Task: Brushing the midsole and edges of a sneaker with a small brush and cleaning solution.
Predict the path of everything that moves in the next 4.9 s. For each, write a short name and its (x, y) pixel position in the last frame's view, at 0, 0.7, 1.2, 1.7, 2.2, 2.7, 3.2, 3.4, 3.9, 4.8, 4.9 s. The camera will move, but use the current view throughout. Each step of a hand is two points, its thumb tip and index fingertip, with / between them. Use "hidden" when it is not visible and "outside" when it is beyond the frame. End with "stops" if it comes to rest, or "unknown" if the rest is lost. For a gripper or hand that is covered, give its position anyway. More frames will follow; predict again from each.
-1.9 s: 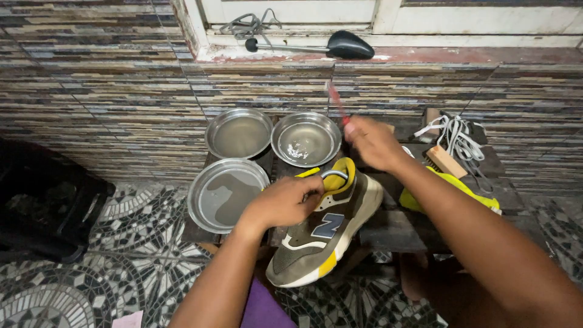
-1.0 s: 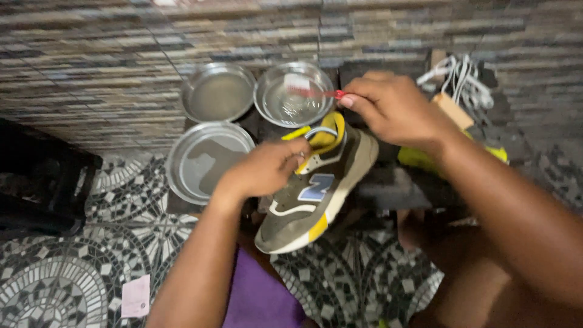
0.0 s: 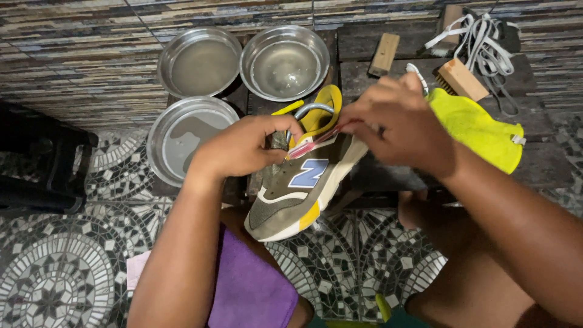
red toothbrush: (328, 136) (336, 127) (326, 144) (346, 123) (335, 132) (323, 144) (352, 123) (340, 134) (351, 128) (353, 131) (344, 136)
left hand: (283, 156)/(299, 146) (289, 161)/(304, 147) (284, 162)/(301, 146) (284, 162)/(299, 147) (285, 163)/(299, 150) (286, 163)/(300, 149) (294, 164)/(308, 148) stops
right hand: (343, 127)/(340, 123) (352, 118)/(353, 119) (340, 136)/(338, 131) (360, 110)/(359, 114) (350, 118)/(346, 122) (339, 129)/(335, 129) (366, 115)/(370, 111) (356, 127)/(356, 123) (364, 121)/(367, 115) (369, 123)/(370, 116) (355, 129)/(360, 121)

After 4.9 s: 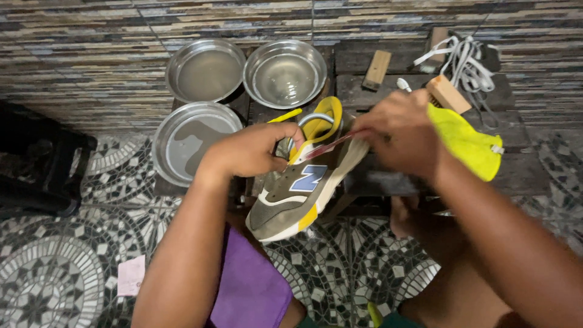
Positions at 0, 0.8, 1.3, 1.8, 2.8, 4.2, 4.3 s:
red toothbrush: (340, 140) (330, 148) (346, 129) (338, 137) (355, 130) (348, 135) (342, 136)
right hand: (350, 134)/(355, 127) (347, 141)/(344, 139) (358, 121)/(360, 119) (351, 131)/(350, 130) (367, 125)/(365, 123) (360, 130)/(361, 125) (356, 130)/(356, 128)

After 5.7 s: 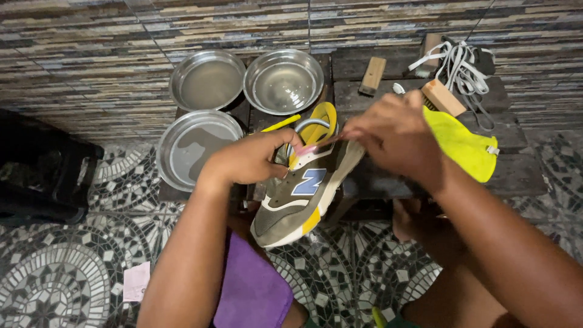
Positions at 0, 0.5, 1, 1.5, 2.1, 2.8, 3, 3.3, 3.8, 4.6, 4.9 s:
red toothbrush: (333, 139) (320, 155) (345, 133) (336, 140) (341, 135) (347, 139) (346, 134) (341, 137) (342, 138) (327, 144) (328, 146)
right hand: (349, 133)/(349, 129) (330, 150)/(332, 145) (354, 129)/(356, 126) (348, 136)/(348, 134) (352, 132)/(350, 131) (359, 130)/(356, 132) (358, 127)/(354, 128) (352, 131)/(351, 130) (351, 131)/(353, 128) (343, 135)/(339, 134) (340, 136)/(339, 137)

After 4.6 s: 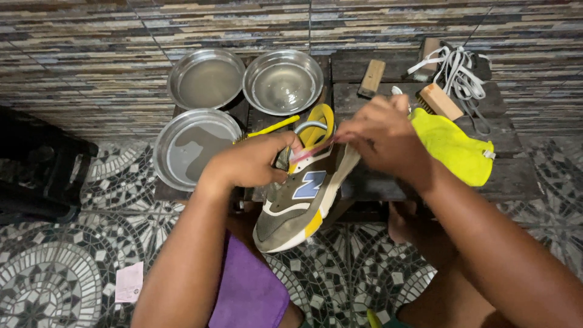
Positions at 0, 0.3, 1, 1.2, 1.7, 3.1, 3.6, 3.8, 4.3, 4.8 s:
red toothbrush: (326, 145) (327, 147) (327, 153) (336, 145) (323, 155) (355, 130) (334, 142) (354, 132) (346, 138) (351, 134)
right hand: (342, 137)/(339, 135) (340, 138)/(338, 138) (337, 144)/(340, 140) (349, 136)/(351, 130) (331, 146)/(333, 146) (367, 126)/(366, 124) (346, 137)/(345, 137) (361, 127)/(363, 125) (355, 132)/(354, 131) (361, 128)/(357, 128)

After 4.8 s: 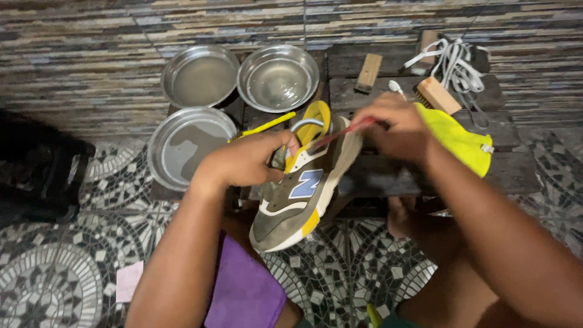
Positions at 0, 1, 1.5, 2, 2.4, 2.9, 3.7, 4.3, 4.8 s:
red toothbrush: (346, 130) (330, 142) (351, 125) (334, 143) (342, 130) (337, 134) (346, 134) (333, 143) (344, 137)
right hand: (357, 125)/(353, 125) (343, 134)/(341, 134) (359, 123)/(359, 119) (344, 136)/(342, 136) (351, 126)/(351, 124) (349, 129)/(344, 130) (353, 130)/(353, 127) (345, 133)/(342, 135) (354, 129)/(353, 128)

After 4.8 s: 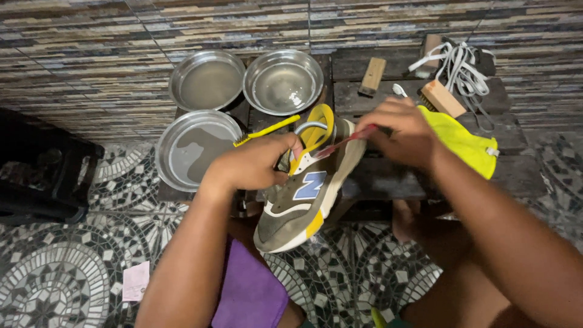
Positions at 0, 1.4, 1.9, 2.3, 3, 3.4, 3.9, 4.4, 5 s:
red toothbrush: (348, 139) (375, 100) (351, 120) (345, 127) (317, 82) (311, 74) (316, 90) (317, 62) (326, 79)
left hand: (287, 179)/(294, 159) (302, 185)/(295, 170) (290, 169)/(297, 160) (300, 183)/(306, 154) (304, 188)/(305, 159) (301, 187)/(303, 157) (304, 187)/(304, 155) (304, 185)/(305, 150) (295, 198)/(300, 154)
right hand: (358, 132)/(357, 131) (395, 104)/(394, 98) (365, 125)/(357, 124) (358, 130)/(352, 133) (326, 81)/(333, 78) (324, 78)/(327, 75) (327, 92)/(335, 102) (327, 73)/(333, 81) (337, 83)/(350, 99)

